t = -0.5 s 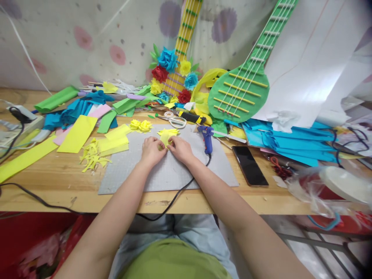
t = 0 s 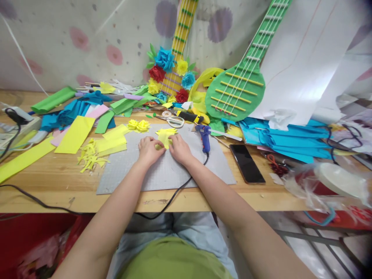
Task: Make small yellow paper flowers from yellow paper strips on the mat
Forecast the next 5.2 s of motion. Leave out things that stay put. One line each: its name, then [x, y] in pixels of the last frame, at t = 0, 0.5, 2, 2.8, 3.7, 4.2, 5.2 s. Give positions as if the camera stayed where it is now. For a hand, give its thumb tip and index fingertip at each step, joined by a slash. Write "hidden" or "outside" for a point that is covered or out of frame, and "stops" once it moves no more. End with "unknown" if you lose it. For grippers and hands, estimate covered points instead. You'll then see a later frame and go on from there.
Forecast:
right hand: [171, 145]/[169, 139] [169, 146]/[171, 138] [177, 139]/[175, 134] [176, 139]/[179, 132] [174, 145]/[171, 142] [173, 149]/[169, 149] [171, 145]/[170, 146]

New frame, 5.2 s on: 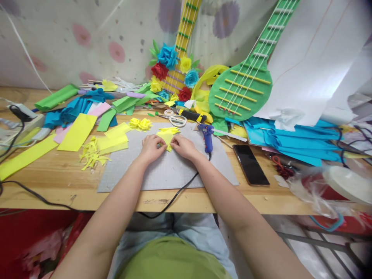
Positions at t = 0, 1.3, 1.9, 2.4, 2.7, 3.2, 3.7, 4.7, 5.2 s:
left hand: [166, 146]/[164, 146] [166, 147]/[164, 146] [166, 149]/[164, 144] [166, 149]/[164, 144] [167, 149]/[164, 142] [165, 148]/[164, 148] [168, 150]/[165, 148] [163, 146]/[161, 145] [152, 139]/[151, 139]
right hand: [172, 145]/[171, 145] [171, 146]/[171, 143] [171, 145]/[171, 145] [171, 145]/[171, 145] [171, 145]/[170, 141] [170, 146]/[170, 145] [171, 145]/[172, 139] [166, 149]/[166, 142] [167, 147]/[166, 142]

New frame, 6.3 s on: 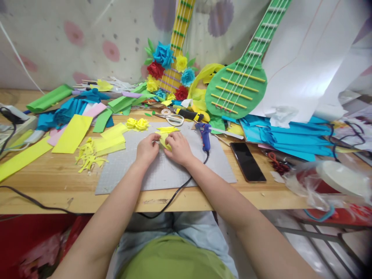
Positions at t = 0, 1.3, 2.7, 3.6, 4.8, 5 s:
left hand: [155, 144]/[160, 137] [161, 147]/[164, 147] [161, 148]/[162, 148] [165, 147]/[164, 146] [153, 146]/[158, 139] [159, 146]/[162, 144]
right hand: [166, 148]/[166, 145] [175, 143]/[169, 142] [169, 144]/[171, 145] [169, 146]/[172, 142] [177, 141]/[176, 136] [177, 142]/[176, 137]

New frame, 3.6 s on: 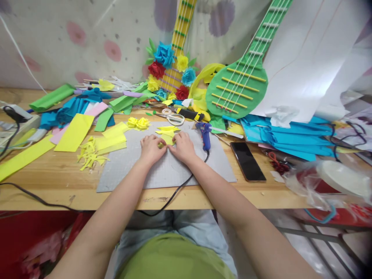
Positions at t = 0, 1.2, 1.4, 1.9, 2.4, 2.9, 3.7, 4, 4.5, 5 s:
left hand: [166, 146]/[165, 145] [154, 145]/[159, 138] [159, 145]/[162, 143] [166, 151]/[170, 151] [170, 146]/[173, 139] [171, 146]/[171, 147] [172, 149]/[171, 147] [172, 150]/[171, 147] [174, 150]/[171, 146] [172, 148]/[170, 146]
right hand: [169, 145]/[173, 141] [177, 141]/[176, 136] [178, 141]/[177, 136] [178, 142]/[173, 137] [177, 143]/[173, 140] [177, 143]/[173, 141] [177, 144]/[173, 142] [177, 144]/[173, 143] [177, 145]/[173, 142] [176, 147]/[172, 142]

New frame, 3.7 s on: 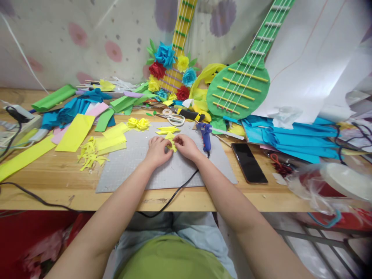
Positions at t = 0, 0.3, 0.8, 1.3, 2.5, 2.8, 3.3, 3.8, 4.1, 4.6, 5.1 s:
left hand: [172, 150]/[171, 147] [172, 151]/[170, 147] [174, 151]/[170, 146] [172, 149]/[170, 147] [165, 148]/[170, 146] [164, 148]/[170, 146] [161, 148]/[167, 143] [159, 149]/[166, 137] [163, 150]/[168, 137] [162, 144]/[166, 138] [162, 145]/[163, 139]

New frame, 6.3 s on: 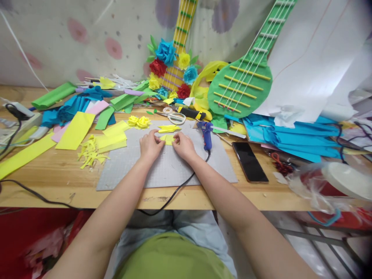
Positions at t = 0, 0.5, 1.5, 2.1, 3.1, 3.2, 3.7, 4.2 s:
left hand: [163, 142]/[159, 132] [163, 141]/[160, 133] [167, 143]/[164, 142] [158, 144]/[164, 142] [165, 142]/[169, 139] [164, 143]/[167, 142] [168, 139]/[166, 137] [169, 138]/[168, 137]
right hand: [175, 143]/[173, 139] [175, 143]/[173, 139] [172, 143]/[172, 142] [178, 145]/[172, 140] [184, 141]/[180, 133] [184, 140]/[181, 133] [174, 143]/[171, 135] [170, 142]/[169, 139]

